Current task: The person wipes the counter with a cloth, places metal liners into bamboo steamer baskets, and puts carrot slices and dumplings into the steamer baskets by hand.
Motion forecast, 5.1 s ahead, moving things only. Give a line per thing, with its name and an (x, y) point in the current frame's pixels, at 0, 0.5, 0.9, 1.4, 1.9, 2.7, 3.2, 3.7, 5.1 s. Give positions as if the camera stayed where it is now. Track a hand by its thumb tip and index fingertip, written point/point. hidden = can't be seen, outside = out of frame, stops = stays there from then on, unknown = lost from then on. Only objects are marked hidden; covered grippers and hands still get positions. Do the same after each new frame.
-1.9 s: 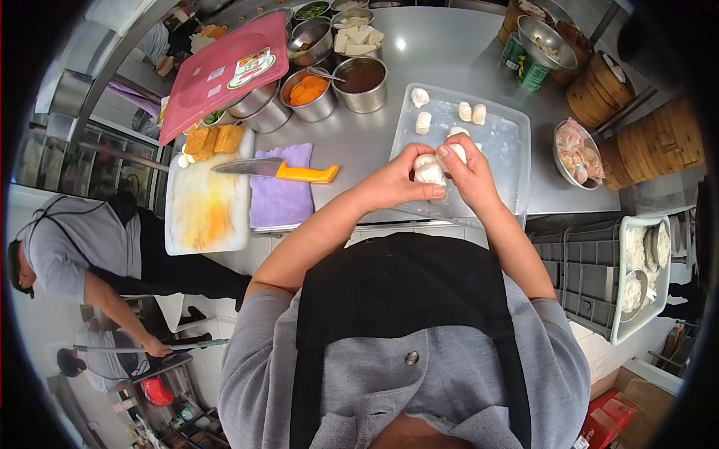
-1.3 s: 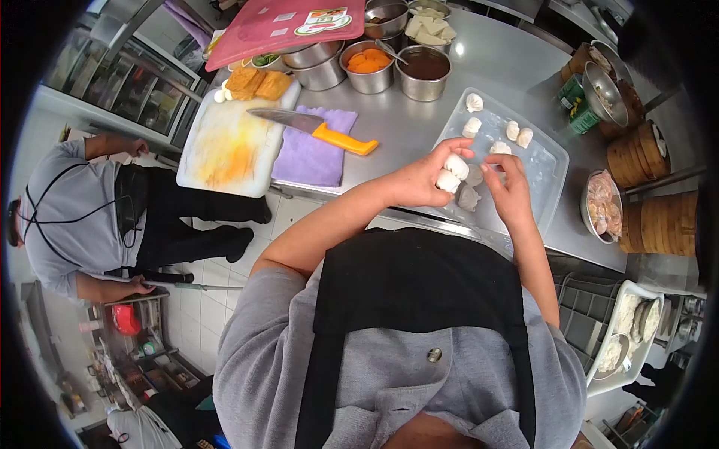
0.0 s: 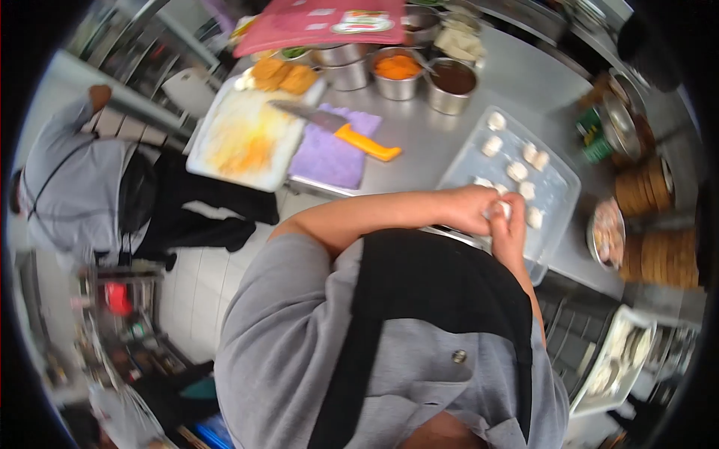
knife with yellow handle: (337, 128) (337, 128) (339, 127) (348, 144) (354, 150) (344, 136) (337, 146) (363, 141) (328, 109)
white dumpling: (501, 209) (455, 154) (273, 138) (271, 136) (271, 136) (276, 137) (275, 136) (318, 137) (319, 111)
white dumpling: hidden (435, 165) (271, 148) (265, 144) (267, 145) (271, 146) (271, 145) (271, 145) hidden
left hand: (493, 227)/(492, 206) (442, 177)/(436, 149) (280, 148)/(268, 139) (275, 144)/(260, 123) (273, 149)/(266, 124) (275, 151)/(272, 126) (275, 150)/(270, 125) (275, 146)/(269, 134) (324, 117)/(315, 103)
right hand: (495, 204)/(500, 196) (446, 151)/(446, 142) (366, 153)/(362, 129) (367, 159)/(356, 134) (376, 162)/(359, 137) (350, 132)/(333, 113) (342, 152)/(316, 129) (369, 155)/(346, 127) (538, 226)/(537, 216)

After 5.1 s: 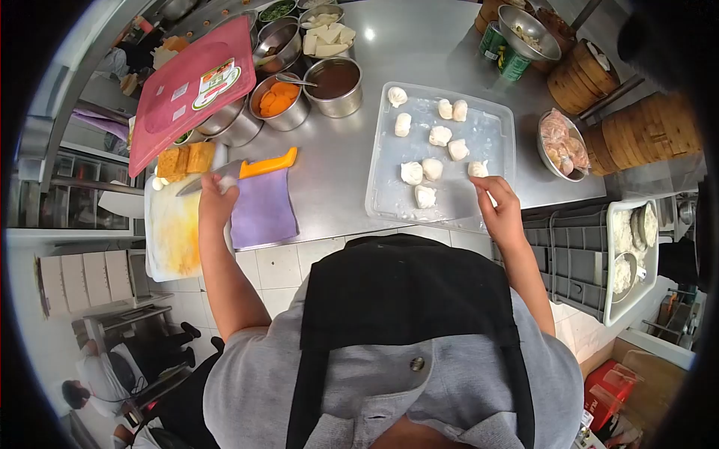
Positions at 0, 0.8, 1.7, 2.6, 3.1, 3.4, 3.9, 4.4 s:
purple cloth: (262, 207) (258, 210) (244, 213) (234, 223) (277, 256) (284, 228) (292, 218) (298, 219)
left hand: (233, 186)/(219, 177) (276, 199)/(255, 186) (211, 299)/(213, 287) (206, 283)/(205, 274) (230, 226)/(231, 224) (219, 181)/(214, 175) (243, 157)/(261, 168) (226, 175)/(232, 180)
right hand: (481, 187)/(475, 177) (415, 191)/(401, 174) (219, 211)/(217, 204) (217, 235)/(203, 226) (266, 258)/(258, 259) (275, 234)/(260, 226) (280, 224)/(267, 210) (289, 227)/(274, 214)

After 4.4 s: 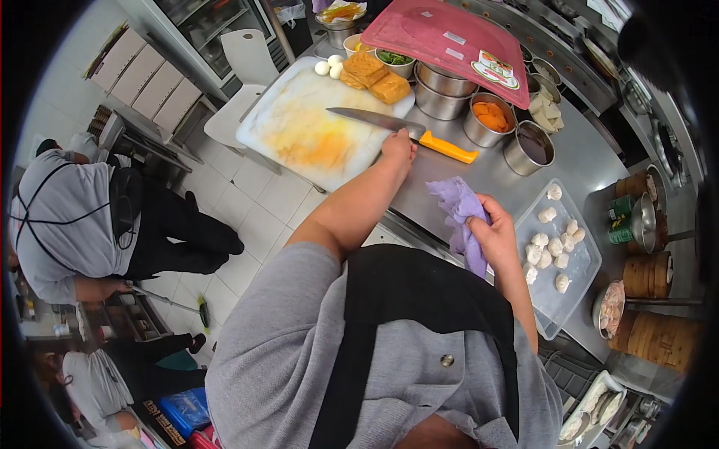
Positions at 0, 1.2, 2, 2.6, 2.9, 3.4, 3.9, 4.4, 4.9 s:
knife with yellow handle: (411, 131) (317, 125) (324, 125) (348, 106) stops
purple cloth: (463, 217) (448, 179) (373, 217) (419, 186) (430, 164) (430, 162) (432, 168) stops
left hand: (405, 124)/(406, 132) (309, 123)/(317, 120) (309, 114)/(309, 120) (340, 99)/(342, 108) (346, 95)/(344, 104) (437, 175)/(431, 146) (420, 179)/(426, 162) (257, 55)/(202, 54) (255, 53)/(226, 37)
right hand: (468, 219)/(462, 199) (443, 168)/(436, 146) (371, 229)/(352, 223) (401, 205)/(412, 173) (407, 172)/(425, 143) (421, 213)/(437, 173) (455, 232)/(453, 210) (390, 209)/(388, 188) (349, 239)/(355, 220)

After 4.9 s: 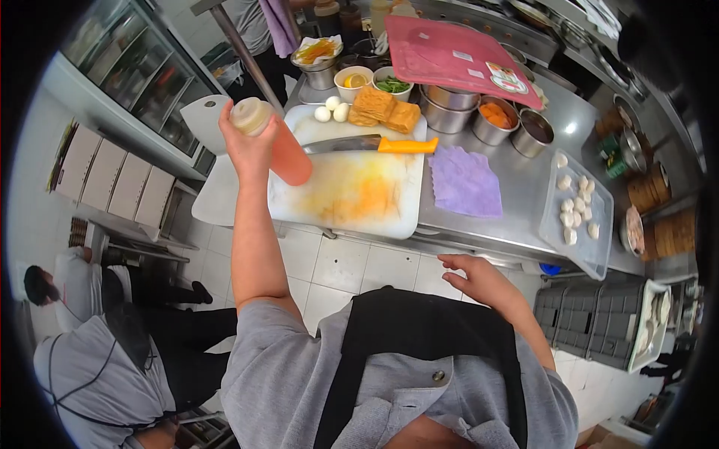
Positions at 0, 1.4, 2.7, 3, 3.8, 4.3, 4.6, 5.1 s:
purple cloth: (465, 182) (465, 182) (465, 182) (465, 182) (465, 182) (465, 182) (463, 173) (493, 200)
squeeze bottle of orange-red sauce: (275, 144) (421, 280) hidden hidden hidden hidden hidden hidden
left hand: (277, 111)/(230, 99) (410, 280)/(399, 253) (398, 164)/(389, 158) (402, 162)/(390, 155) (423, 318)/(433, 311) (462, 220)/(465, 201) (462, 206)/(462, 184) (482, 168)/(482, 156)
right hand: (447, 275)/(442, 256) (439, 286)/(421, 287) (400, 348)/(406, 346) (401, 348)/(407, 347) (432, 351)/(430, 352) (495, 250)/(494, 238) (476, 201)/(475, 186) (521, 170)/(519, 161)

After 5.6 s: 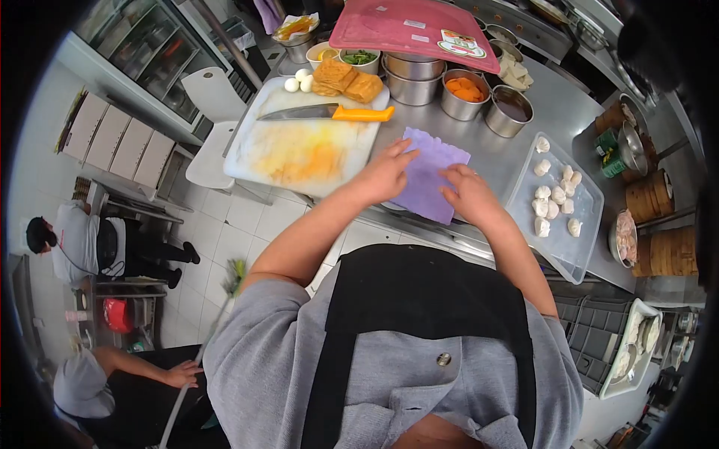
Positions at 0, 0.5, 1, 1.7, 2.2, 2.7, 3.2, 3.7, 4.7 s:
purple cloth: (429, 176) (422, 146) (425, 153) (418, 155) stops
metal bowl of raw meat: (624, 238) (624, 238) (624, 238) (624, 238) (624, 238) (624, 238) (625, 232) (629, 208) (629, 208)
clear plastic tray: (555, 204) (555, 204) (555, 204) (555, 204) (555, 204) (555, 204) (555, 204) (555, 204) (575, 221)
left hand: (400, 178)/(419, 154) (423, 156)/(421, 131) (437, 179)/(422, 134) (406, 261)/(428, 245) (352, 280)/(351, 272) (350, 281)/(350, 274) (343, 295)/(339, 285) (222, 413)/(210, 405) (423, 296)/(425, 289)
right hand: (443, 188)/(441, 168) (425, 159)/(427, 135) (488, 251)/(478, 244) (502, 295)/(506, 288) (510, 265)/(507, 259) (585, 279)/(574, 275) (624, 246)/(616, 242) (610, 242)/(606, 237) (608, 259)/(614, 249)

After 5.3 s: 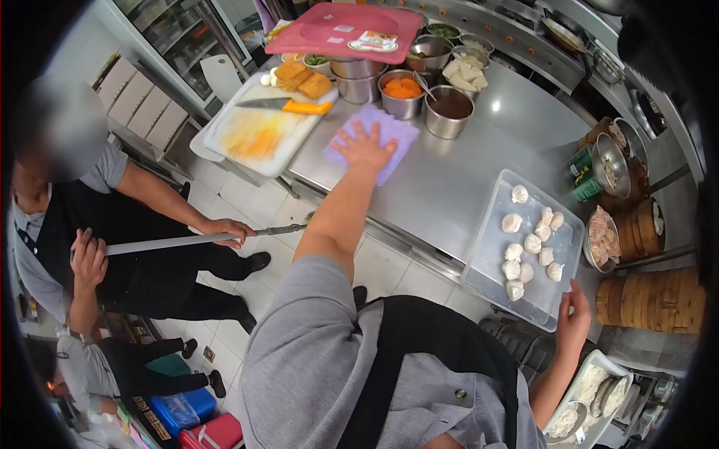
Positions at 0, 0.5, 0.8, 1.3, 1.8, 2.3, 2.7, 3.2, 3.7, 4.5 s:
purple cloth: (374, 143) (426, 221) (374, 189) (353, 167) (350, 159) stops
left hand: (395, 140)/(374, 120) (436, 236)/(439, 205) (387, 194)/(380, 163) (361, 166)/(359, 145) (353, 157)/(333, 132) (344, 357)/(346, 338) (354, 346)/(354, 329) (338, 380)/(336, 366) (322, 405)/(318, 396) (361, 416)/(356, 406)
right hand: (569, 293)/(575, 277) (549, 281)/(551, 266) (490, 254)/(491, 232) (362, 177)/(368, 149) (428, 322)/(429, 307) (469, 372)/(472, 366) (464, 378)/(462, 364) (399, 391)/(395, 378) (376, 413)/(366, 403) (398, 383)/(388, 377)

